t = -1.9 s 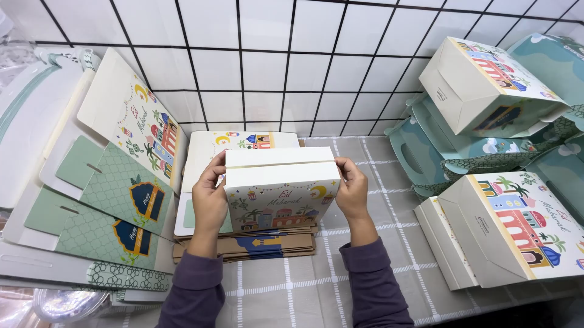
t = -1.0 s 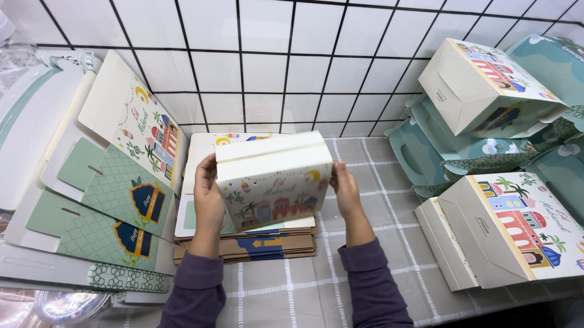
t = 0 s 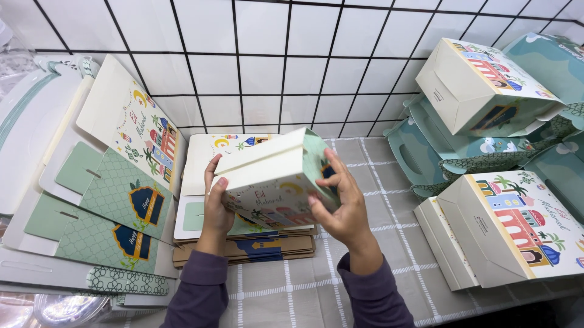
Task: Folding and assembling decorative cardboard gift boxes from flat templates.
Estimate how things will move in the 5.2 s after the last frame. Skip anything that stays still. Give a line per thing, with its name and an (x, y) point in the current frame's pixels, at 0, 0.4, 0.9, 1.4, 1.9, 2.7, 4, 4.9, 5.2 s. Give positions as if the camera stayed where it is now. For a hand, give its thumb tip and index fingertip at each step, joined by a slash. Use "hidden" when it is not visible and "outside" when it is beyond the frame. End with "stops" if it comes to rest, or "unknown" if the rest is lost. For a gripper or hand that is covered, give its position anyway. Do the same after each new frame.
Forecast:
cream Eid Mubarak gift box: (276, 180) (279, 184) (327, 181) (516, 206) (557, 207) stops
cream Eid Mubarak gift box template: (228, 151) (228, 151) (228, 151) (228, 151) (228, 151) (228, 151) (228, 151) (228, 151) (244, 181)
left hand: (221, 176)/(219, 154) (223, 179)/(222, 152) (289, 198)/(263, 160) (412, 202)/(403, 158) (437, 202)/(446, 175) (242, 205)/(224, 189) (241, 205)/(223, 188) (253, 219)/(229, 197) (232, 209)/(205, 194)
right hand: (311, 198)/(318, 185) (300, 206)/(313, 171) (375, 205)/(380, 188) (521, 293)/(545, 287) (473, 238)/(492, 219) (406, 194)/(398, 188) (294, 192)/(302, 172) (299, 196)/(305, 176) (298, 197)/(303, 193)

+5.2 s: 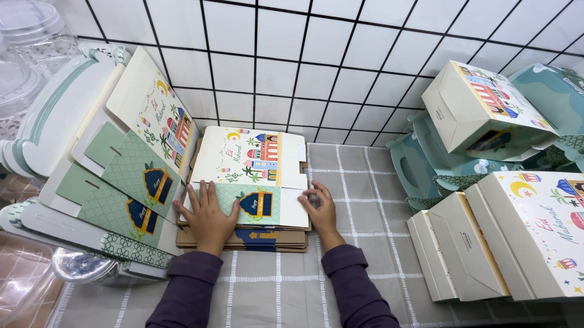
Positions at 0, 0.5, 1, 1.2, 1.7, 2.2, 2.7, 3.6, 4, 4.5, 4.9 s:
cream Eid Mubarak gift box template: (250, 176) (250, 175) (248, 167) (247, 168) (247, 168) (248, 170) (247, 166) (250, 176) (251, 177) (251, 178) (271, 190)
left hand: (236, 201)/(213, 184) (231, 197)/(214, 182) (249, 215)/(218, 183) (250, 216)/(220, 184) (262, 221)/(256, 190) (260, 221)/(264, 188) (264, 221)/(256, 190) (266, 229)/(261, 206) (263, 226)/(259, 205) (249, 218)/(255, 208) (237, 218)/(244, 214)
right hand: (299, 197)/(304, 194) (281, 226)/(294, 202) (285, 219)/(301, 200) (286, 218)/(302, 201) (291, 213)/(305, 201) (291, 213)/(304, 201) (290, 213)/(309, 192) (292, 209)/(299, 199) (303, 206)/(301, 203) (345, 203)/(329, 191) (357, 198)/(354, 186)

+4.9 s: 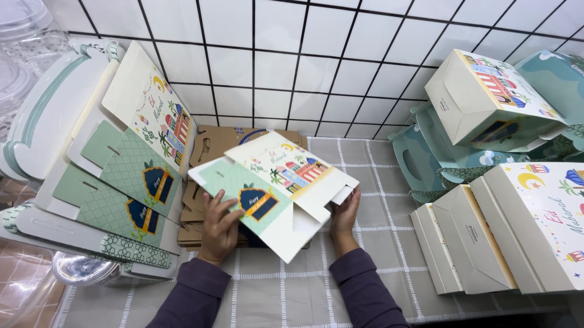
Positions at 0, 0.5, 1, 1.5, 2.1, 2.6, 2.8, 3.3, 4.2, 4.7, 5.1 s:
cream Eid Mubarak gift box template: (272, 187) (268, 185) (262, 185) (265, 176) (269, 166) (271, 159) (270, 159) (274, 159) stops
left hand: (238, 215)/(245, 212) (217, 209)/(228, 203) (211, 203)/(197, 179) (215, 203)/(199, 175) (229, 177)/(218, 160) (250, 207)/(227, 158) (249, 207)/(208, 161) (228, 198)/(233, 186) (240, 202)/(240, 183) (250, 209)/(238, 182) (244, 200)/(240, 181)
right hand: (359, 192)/(356, 180) (340, 190)/(351, 181) (327, 192)/(336, 180) (319, 193)/(341, 174) (303, 206)/(324, 172) (297, 201)/(323, 173) (312, 199)/(325, 176) (320, 196)/(319, 189) (304, 200)/(312, 186) (298, 206)/(308, 189) (297, 204)/(308, 185)

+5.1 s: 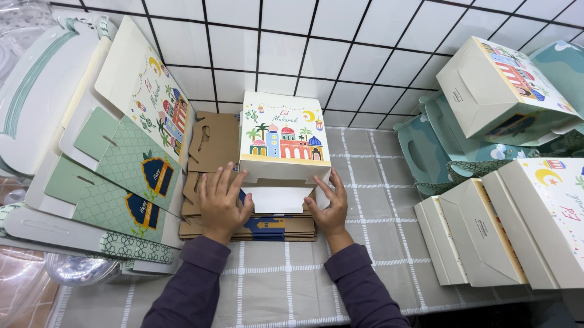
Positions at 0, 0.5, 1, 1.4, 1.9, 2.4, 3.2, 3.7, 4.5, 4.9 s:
left hand: (250, 194)/(245, 174) (234, 198)/(247, 174) (248, 198)/(250, 177) (262, 200)/(255, 191) (275, 210)/(268, 198) (278, 212)/(272, 202) (278, 211)/(272, 199) (245, 198)/(246, 181) (237, 197)/(244, 177) (240, 194)/(247, 174)
right hand: (304, 197)/(315, 178) (299, 196)/(314, 175) (298, 197)/(316, 174) (301, 197)/(302, 196) (280, 197)/(283, 191) (281, 196)/(285, 202) (282, 197)/(285, 201) (314, 197)/(306, 194) (297, 190)/(308, 174) (293, 201)/(311, 172)

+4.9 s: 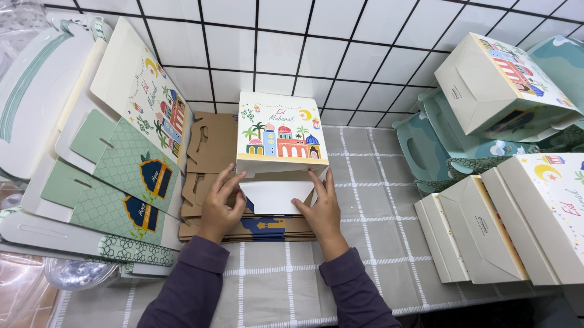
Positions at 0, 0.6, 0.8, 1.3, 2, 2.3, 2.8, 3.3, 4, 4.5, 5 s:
cream Eid Mubarak gift box template: (281, 150) (280, 150) (276, 151) (272, 150) (289, 157) (292, 160) (294, 160) (293, 150) stops
left hand: (239, 195)/(245, 174) (251, 191)/(252, 182) (254, 194)/(253, 178) (265, 208)/(253, 175) (271, 214)/(263, 183) (273, 215)/(265, 184) (277, 219)/(269, 188) (265, 163)/(235, 134) (280, 169)/(245, 126) (277, 168)/(236, 122) (272, 159)/(227, 112)
right hand: (292, 201)/(310, 172) (292, 201)/(310, 172) (287, 199)/(306, 171) (321, 193)/(329, 164) (304, 185)/(337, 172) (302, 183)/(341, 165) (310, 179)/(347, 163) (310, 156)/(349, 131) (318, 156)/(356, 122) (318, 162)/(358, 123) (316, 166)/(357, 123)

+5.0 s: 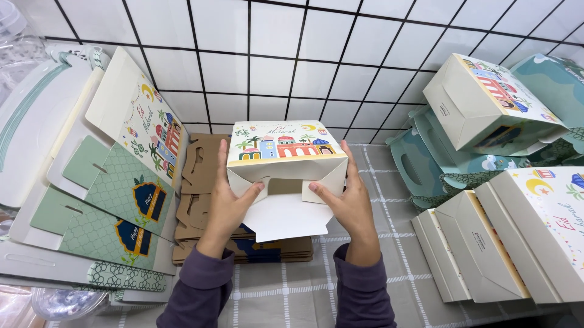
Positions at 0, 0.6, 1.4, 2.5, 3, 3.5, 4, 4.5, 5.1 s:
cream Eid Mubarak gift box template: (286, 169) (285, 164) (287, 155) (291, 159) (288, 161) (294, 156) (293, 154) (289, 158) (288, 159)
left hand: (264, 180)/(219, 135) (279, 199)/(220, 154) (251, 206)/(259, 162) (266, 192)/(222, 147) (268, 184)/(224, 143) (277, 190)/(230, 143) (276, 189)/(229, 143) (268, 179)/(227, 144) (268, 179)/(226, 144)
right hand: (308, 186)/(347, 143) (292, 201)/(357, 140) (332, 190)/(325, 169) (316, 173)/(354, 147) (309, 175)/(355, 143) (312, 177)/(354, 144) (311, 180)/(367, 144) (312, 177)/(358, 142) (311, 177)/(357, 141)

